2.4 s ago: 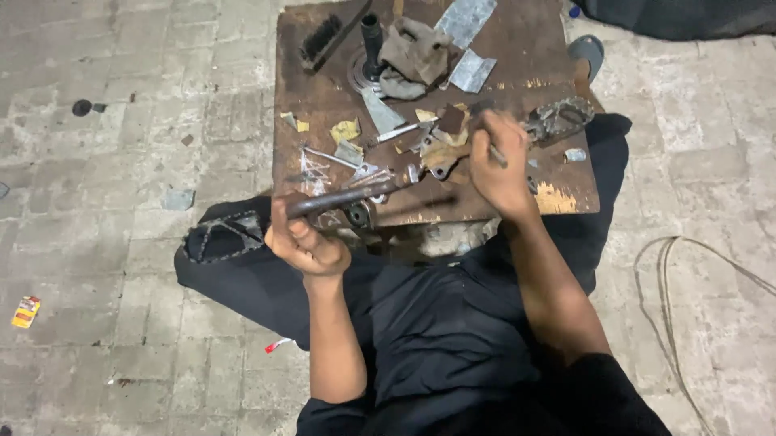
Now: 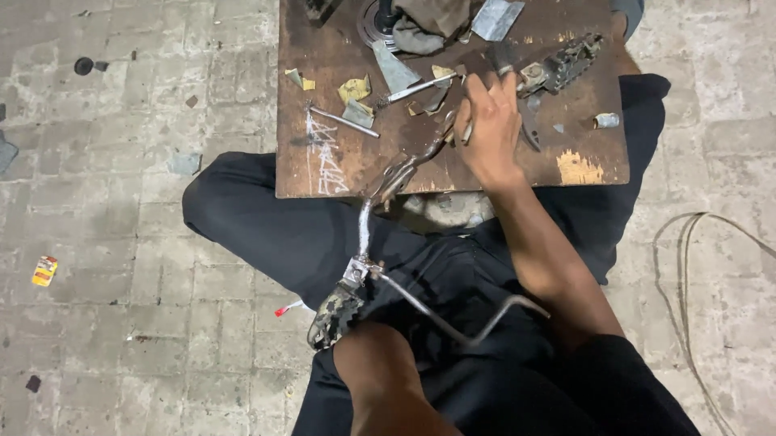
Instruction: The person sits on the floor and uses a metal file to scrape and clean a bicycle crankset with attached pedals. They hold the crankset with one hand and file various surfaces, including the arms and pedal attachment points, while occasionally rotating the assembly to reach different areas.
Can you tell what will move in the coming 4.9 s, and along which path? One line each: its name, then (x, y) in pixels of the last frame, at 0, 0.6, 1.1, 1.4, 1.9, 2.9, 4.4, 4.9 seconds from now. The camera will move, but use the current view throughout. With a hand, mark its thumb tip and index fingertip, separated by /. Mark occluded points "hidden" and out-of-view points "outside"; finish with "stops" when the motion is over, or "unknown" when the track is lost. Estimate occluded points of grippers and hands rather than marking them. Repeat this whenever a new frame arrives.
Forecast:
metal crank assembly with toothed pedals: (418, 160) (428, 158) (424, 158) (438, 170) (438, 147) (431, 141) stops
thin metal file: (468, 131) (464, 132) (537, 107) (550, 126) (563, 126) (531, 123) (530, 111) (531, 114)
left hand: outside/(440, 413) (487, 343)/(456, 324) (407, 259)/(386, 276) (345, 211)/(342, 233) (348, 143)/(339, 151) (324, 128)/(335, 145) (319, 110)/(331, 132) (318, 113)/(333, 135)
right hand: (472, 105)/(468, 91) (468, 110)/(465, 96) (516, 73)/(500, 66) (530, 83)/(503, 131) (576, 88)/(539, 130) (517, 79)/(507, 117) (531, 82)/(502, 109) (518, 88)/(499, 127)

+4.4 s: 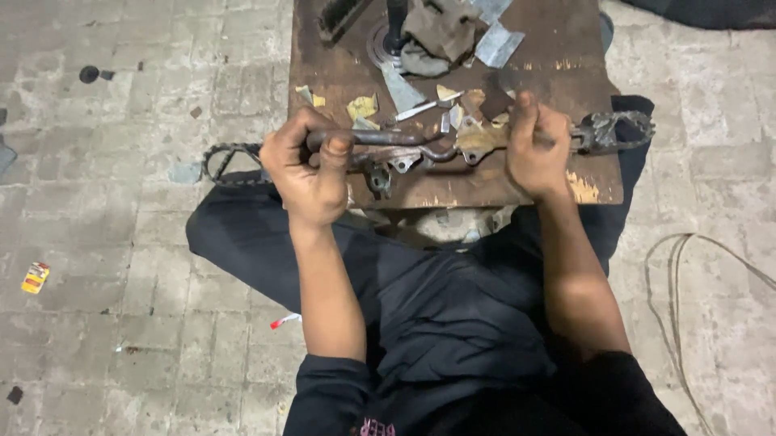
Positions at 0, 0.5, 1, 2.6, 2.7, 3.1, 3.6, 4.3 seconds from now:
thin metal file: (533, 131) (534, 134) (538, 145) (498, 150) (518, 166) (546, 146) (566, 178) (578, 173)
right hand: (535, 104)/(506, 128) (522, 109)/(502, 145) (520, 111)/(512, 150) (494, 129)/(501, 160) (486, 135)/(500, 159) (520, 142)/(515, 153) (558, 136)/(529, 172) (554, 135)/(538, 171)

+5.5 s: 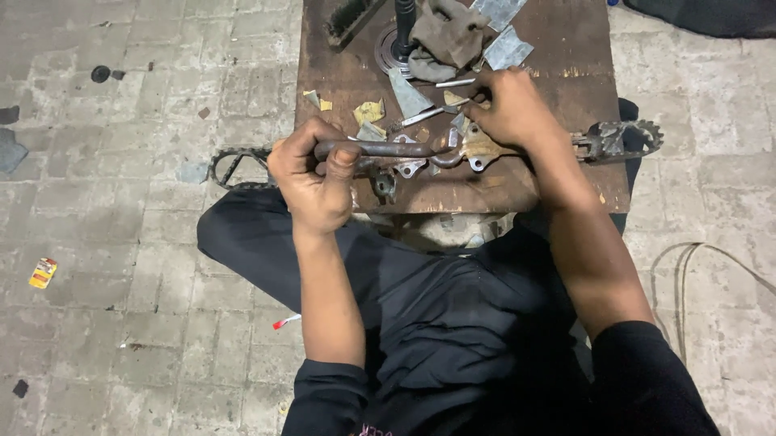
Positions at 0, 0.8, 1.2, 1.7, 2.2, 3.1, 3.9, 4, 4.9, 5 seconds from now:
left hand: (356, 147)/(348, 157) (344, 141)/(350, 156) (346, 142)/(349, 157) (345, 140)/(348, 156) (341, 139)/(352, 156) (338, 142)/(348, 159) (338, 150)/(347, 165) (338, 151)/(347, 167) (344, 162)/(347, 173) (340, 162)/(345, 174)
right hand: (476, 110)/(480, 91) (545, 138)/(553, 143) (527, 154)/(524, 153) (524, 165)/(518, 154) (523, 155)/(521, 153) (526, 154)/(523, 153) (558, 158)/(557, 159) (558, 160)/(557, 160) (512, 169)/(521, 163) (514, 169)/(522, 160)

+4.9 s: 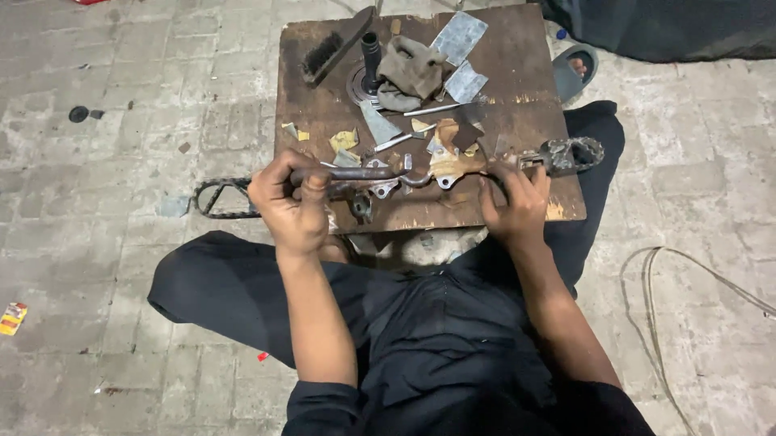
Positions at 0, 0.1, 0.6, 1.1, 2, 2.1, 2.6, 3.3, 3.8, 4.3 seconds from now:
yellow-backed sandpaper scrap: (421, 125) (421, 125) (421, 125) (421, 125) (421, 125) (421, 125) (421, 125) (421, 125) (421, 125) (441, 119)
left hand: (319, 173)/(324, 185) (316, 173)/(322, 187) (313, 178)/(321, 192) (316, 176)/(318, 188) (295, 189)/(322, 178) (294, 202)/(321, 178) (301, 199)/(302, 157) (294, 107)/(285, 103) (312, 109)/(276, 96) (308, 131)/(278, 103)
right hand: (478, 177)/(484, 172) (480, 178)/(486, 169) (497, 174)/(501, 169) (495, 174)/(498, 175) (475, 168)/(477, 157) (473, 165)/(477, 157) (469, 163)/(473, 157) (475, 166)/(472, 148) (448, 146)/(451, 131) (429, 128)/(431, 123)

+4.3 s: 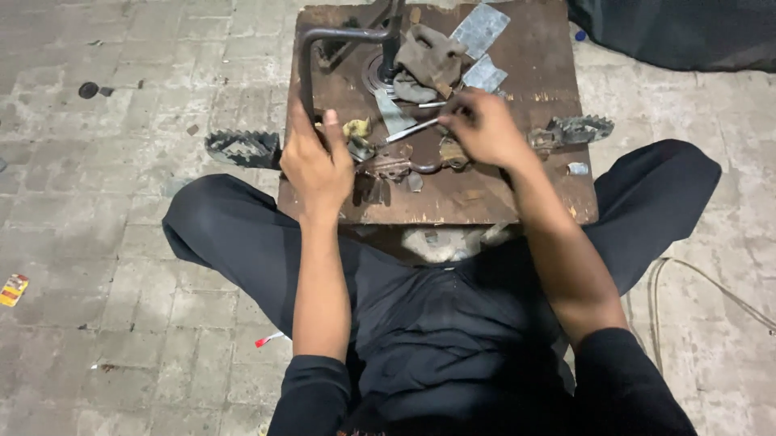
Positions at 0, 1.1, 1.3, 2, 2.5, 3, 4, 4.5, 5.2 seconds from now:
yellow-backed sandpaper scrap: (458, 111) (518, 139) (500, 156) (542, 140) (460, 92) (460, 92) (460, 92) (460, 92) (454, 78)
left hand: (327, 114)/(297, 84) (337, 114)/(295, 87) (339, 116)/(298, 87) (338, 112)/(302, 86) (341, 114)/(299, 85) (331, 107)/(299, 84) (332, 110)/(298, 88) (334, 116)/(304, 97) (333, 116)/(308, 97)
right hand: (445, 120)/(448, 115) (511, 165)/(514, 156) (497, 170)/(502, 163) (569, 146)/(567, 144) (521, 143)/(518, 126) (515, 179)/(530, 168) (539, 168)/(542, 164) (453, 127)/(455, 114) (446, 104)/(438, 97)

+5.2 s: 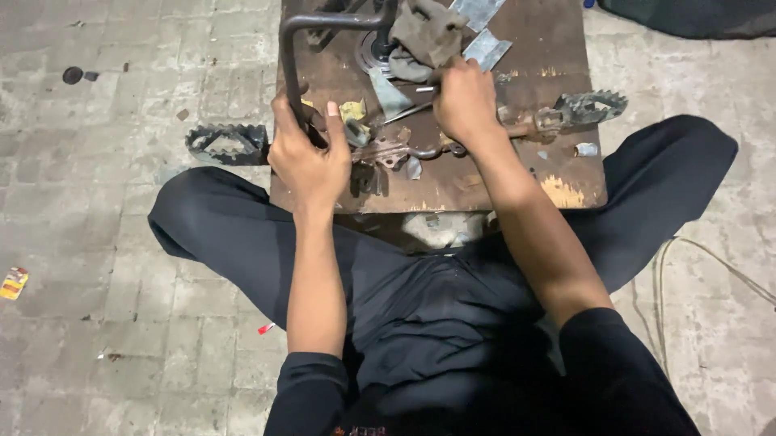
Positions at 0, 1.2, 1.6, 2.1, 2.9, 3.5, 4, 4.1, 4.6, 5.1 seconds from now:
thin metal file: (439, 88) (553, 172) (538, 171) (522, 187) (535, 187) (552, 175) (548, 170) (545, 173) (545, 158) (538, 174)
yellow-backed sandpaper scrap: (453, 65) (442, 55) stops
right hand: (445, 93)/(437, 85) (555, 145)/(532, 176) (530, 153)/(518, 177) (501, 163)/(494, 184) (531, 151)/(502, 193) (547, 154)/(529, 161) (545, 159)/(545, 164) (563, 150)/(538, 182) (567, 156)/(549, 166) (539, 152)/(528, 192)

